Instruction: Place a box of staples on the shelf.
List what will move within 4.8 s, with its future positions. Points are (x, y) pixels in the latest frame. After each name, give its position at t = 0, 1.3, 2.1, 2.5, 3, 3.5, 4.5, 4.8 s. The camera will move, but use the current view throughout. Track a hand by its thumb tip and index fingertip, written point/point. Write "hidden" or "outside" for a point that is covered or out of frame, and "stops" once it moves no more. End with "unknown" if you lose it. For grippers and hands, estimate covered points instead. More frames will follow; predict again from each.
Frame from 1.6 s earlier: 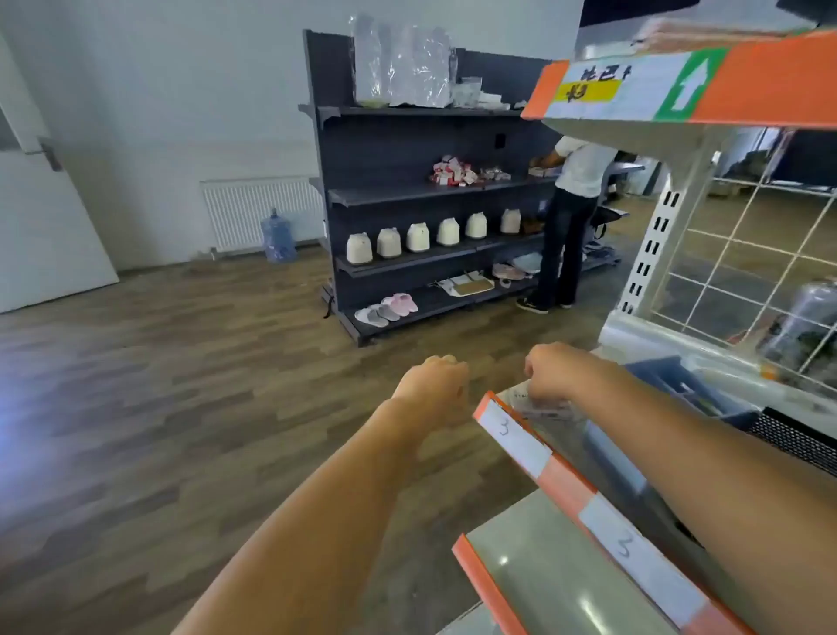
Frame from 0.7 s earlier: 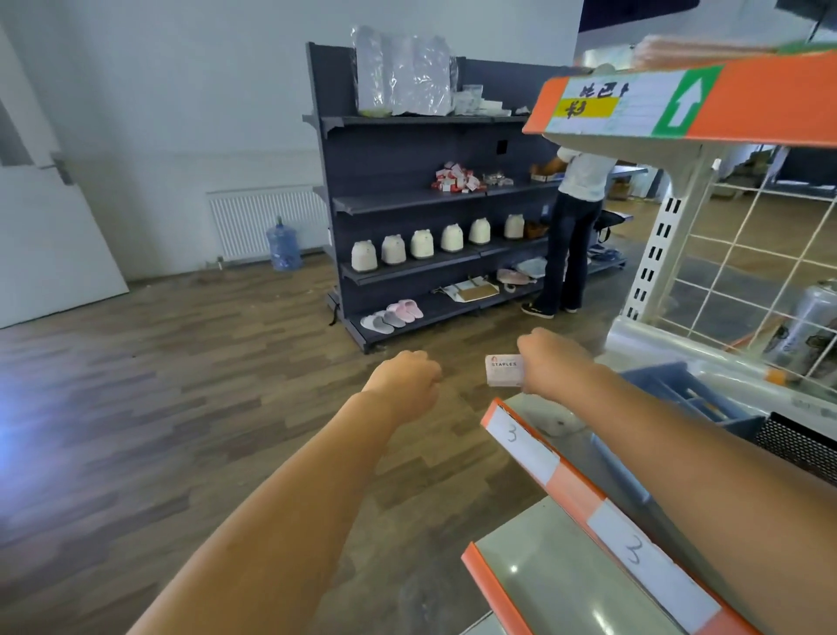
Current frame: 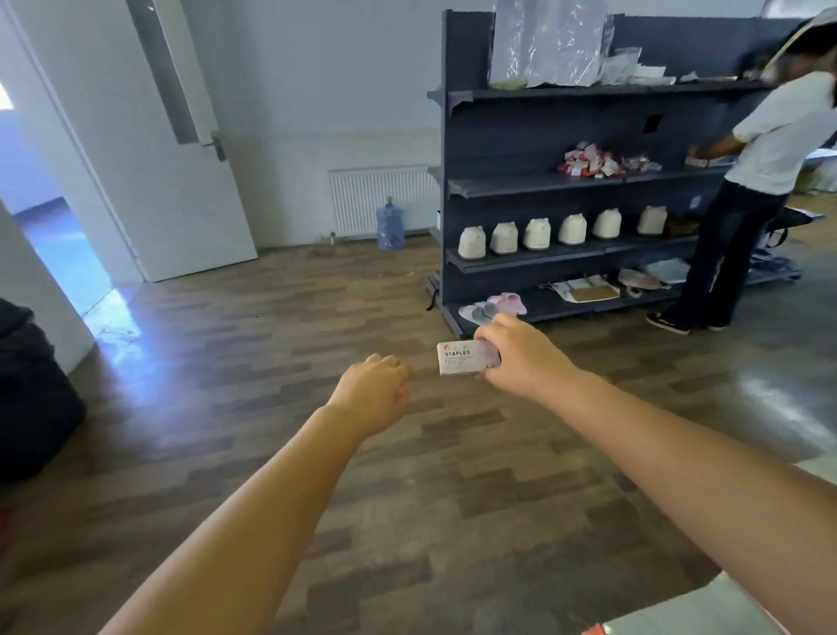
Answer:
white staples box: (466, 356) (510, 202) (511, 177) (509, 171) (493, 172) (482, 173) (456, 178) (455, 177)
left hand: (406, 378)/(410, 368) (484, 204)/(482, 205) (491, 182)/(490, 183) (496, 171)/(495, 169) (493, 168)/(493, 167) (480, 171)/(479, 171) (453, 179)/(454, 179) (478, 173)/(476, 169)
right hand: (481, 367)/(477, 343) (515, 204)/(515, 195) (515, 177)/(514, 173) (512, 171)/(511, 166) (493, 172)/(492, 168) (487, 169)/(485, 166) (489, 173)/(486, 173) (492, 172)/(491, 173)

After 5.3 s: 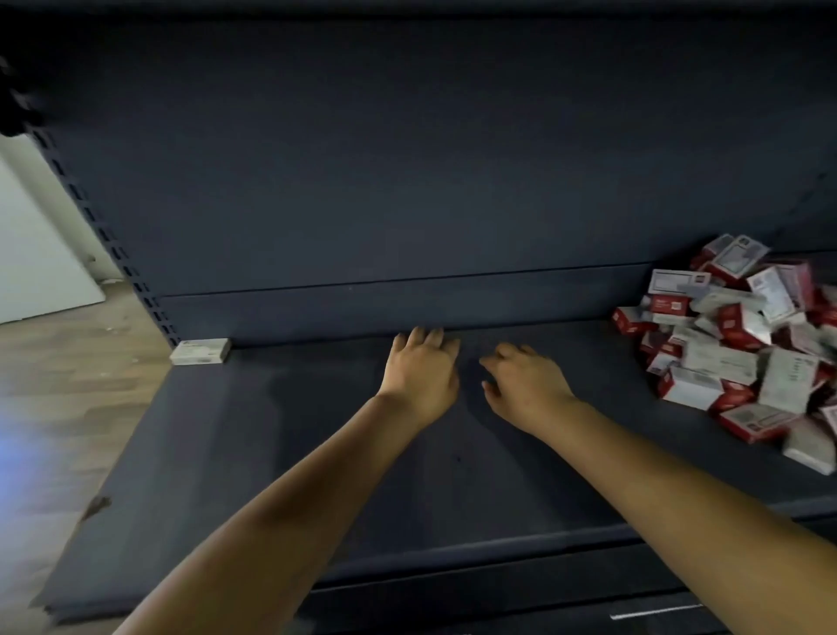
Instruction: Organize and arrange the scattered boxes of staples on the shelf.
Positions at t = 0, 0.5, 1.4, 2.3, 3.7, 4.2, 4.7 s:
white staples box: (719, 361) (719, 361) (692, 348) (521, 359) (267, 373) (191, 386) (195, 370)
left hand: (454, 359)/(455, 333) (622, 374)/(617, 345) (632, 384)/(623, 360) (492, 355)/(493, 347) (270, 386)/(278, 342) (182, 391)/(200, 378) (182, 372)/(198, 367)
right hand: (479, 372)/(477, 353) (677, 399)/(676, 380) (699, 365)/(693, 324) (534, 369)/(534, 320) (276, 371)/(293, 365) (224, 408)/(216, 390) (225, 395)/(212, 380)

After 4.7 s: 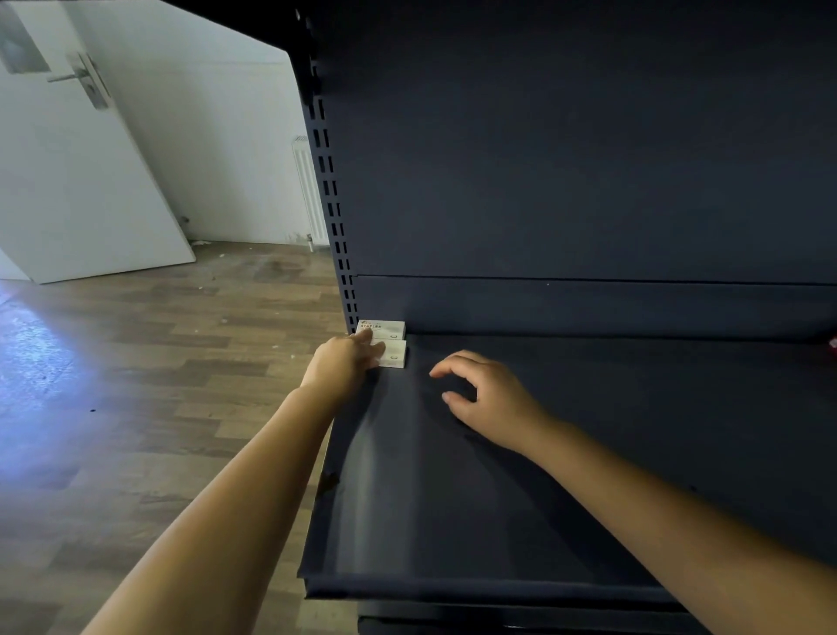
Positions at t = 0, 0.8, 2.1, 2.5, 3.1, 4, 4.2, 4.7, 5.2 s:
small red and white staples box: outside outside outside outside outside outside outside (747, 411) (693, 398)
left hand: (369, 354)/(377, 350) (381, 362)/(378, 356) outside outside outside outside (815, 428)/(801, 372) (730, 415)/(699, 379) (678, 399)/(671, 386)
right hand: (444, 388)/(427, 370) (467, 399)/(452, 377) outside outside outside outside outside (759, 422)/(742, 392) (690, 427)/(682, 369)

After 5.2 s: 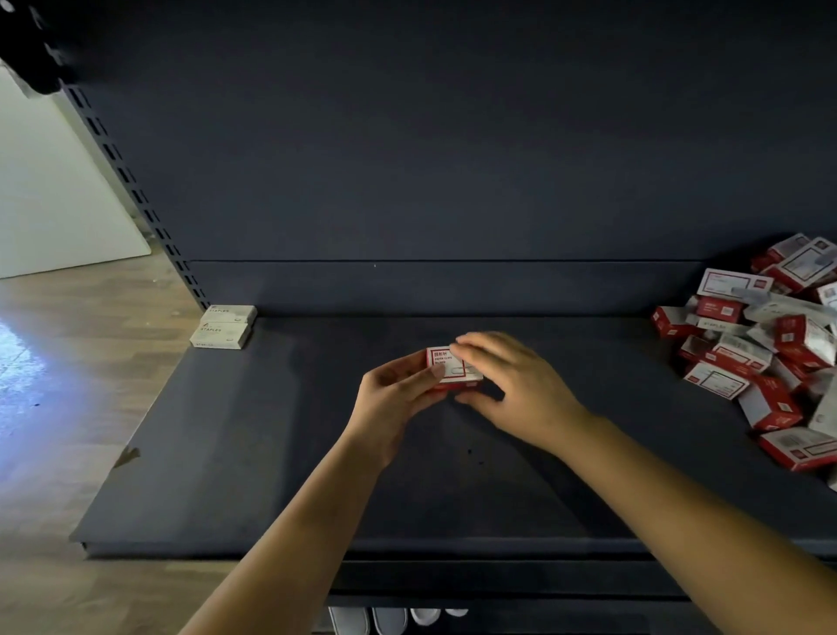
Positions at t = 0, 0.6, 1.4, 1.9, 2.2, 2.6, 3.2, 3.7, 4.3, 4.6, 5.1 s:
small red and white staples box: (454, 367) (440, 324) (424, 313) (425, 314) (425, 315) (433, 318) (442, 314) stops
small red and white staples box: (769, 405) (769, 405) (769, 405) (769, 405) (769, 405) (769, 405) (769, 405) (769, 405) (759, 394) (775, 385) (730, 388)
left hand: (442, 368)/(448, 356) (397, 352)/(400, 349) (385, 360)/(386, 365) (395, 373)/(406, 365) (395, 371)/(407, 364) (397, 370)/(405, 372) (492, 380)/(493, 374) (693, 438)/(676, 432) (709, 438)/(704, 420) (709, 429)/(706, 404) (734, 393)/(723, 382)
right hand: (457, 393)/(454, 340) (441, 327)/(442, 305) (433, 318)/(433, 308) (427, 322)/(429, 295) (420, 324)/(424, 298) (435, 330)/(431, 300) (518, 397)/(516, 358) (735, 436)/(727, 407) (757, 423)/(754, 392) (791, 391)/(795, 351) (757, 393)/(787, 346)

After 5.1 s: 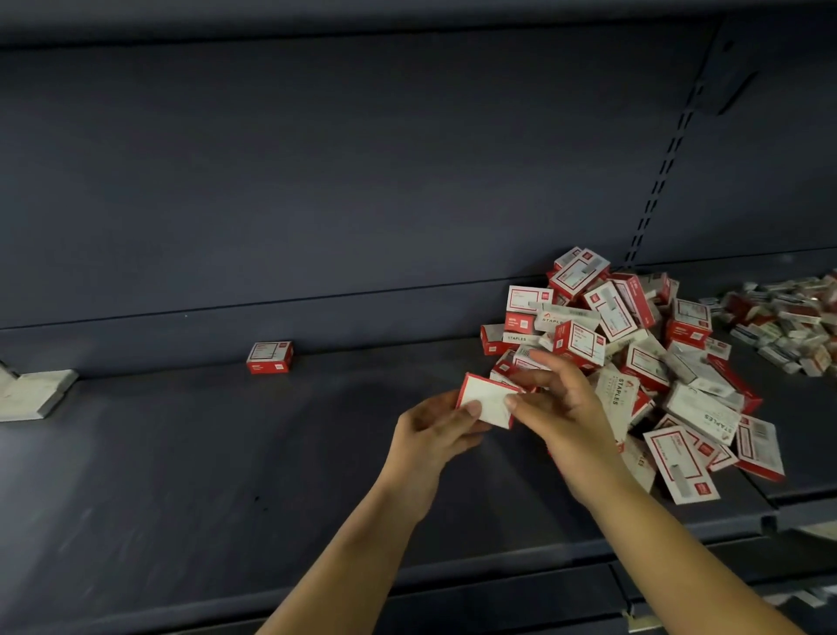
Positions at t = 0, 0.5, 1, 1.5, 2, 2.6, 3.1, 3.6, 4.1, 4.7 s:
small red and white staples box: (488, 399) (469, 384) (469, 395) (421, 407) (375, 396) (274, 416) (261, 391) (267, 375) stops
left hand: (478, 404)/(483, 394) (478, 419)/(476, 387) (451, 397)/(453, 384) (422, 377)/(413, 349) (357, 394)/(362, 383) (235, 403)/(247, 408) (202, 418)/(215, 418) (202, 425)/(218, 429) (253, 438)/(266, 416) (462, 442)/(467, 412)
right hand: (504, 401)/(520, 352) (465, 400)/(459, 384) (487, 395)/(470, 381) (467, 384)/(454, 373) (378, 394)/(382, 381) (271, 446)/(269, 393) (256, 406)/(262, 380) (262, 379)/(267, 349) (289, 429)/(283, 389) (515, 470)/(503, 441)

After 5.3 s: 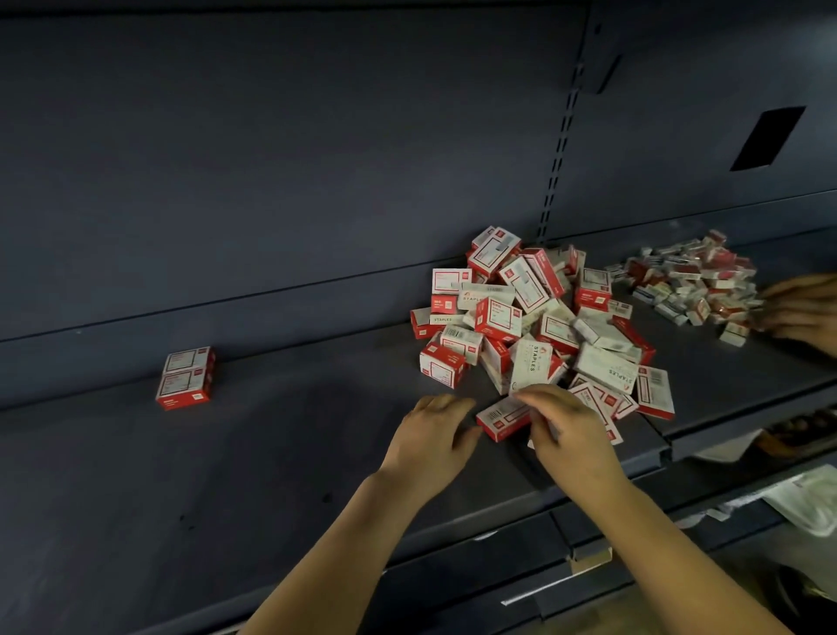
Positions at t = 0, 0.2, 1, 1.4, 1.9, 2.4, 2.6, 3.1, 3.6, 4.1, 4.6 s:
long red and white staples box: (504, 416) (505, 415) (416, 411) (363, 417) (218, 430) (37, 473) (27, 472) (43, 480) outside (8, 508) (74, 456)
white staples box: (530, 365) (530, 366) (482, 429) (495, 414) (495, 414) (495, 414) (495, 414) (495, 414) (495, 414) hidden hidden
left hand: (479, 421)/(475, 389) (515, 437)/(497, 395) (401, 438)/(392, 384) (357, 456)/(329, 386) (179, 448)/(188, 438) (18, 498)/outside outside outside outside outside outside
right hand: (539, 422)/(516, 398) (540, 410)/(518, 392) (482, 416)/(464, 397) (377, 404)/(385, 386) (215, 428)/(215, 412) outside outside (4, 480)/(4, 459) outside outside (38, 473)/(25, 447)

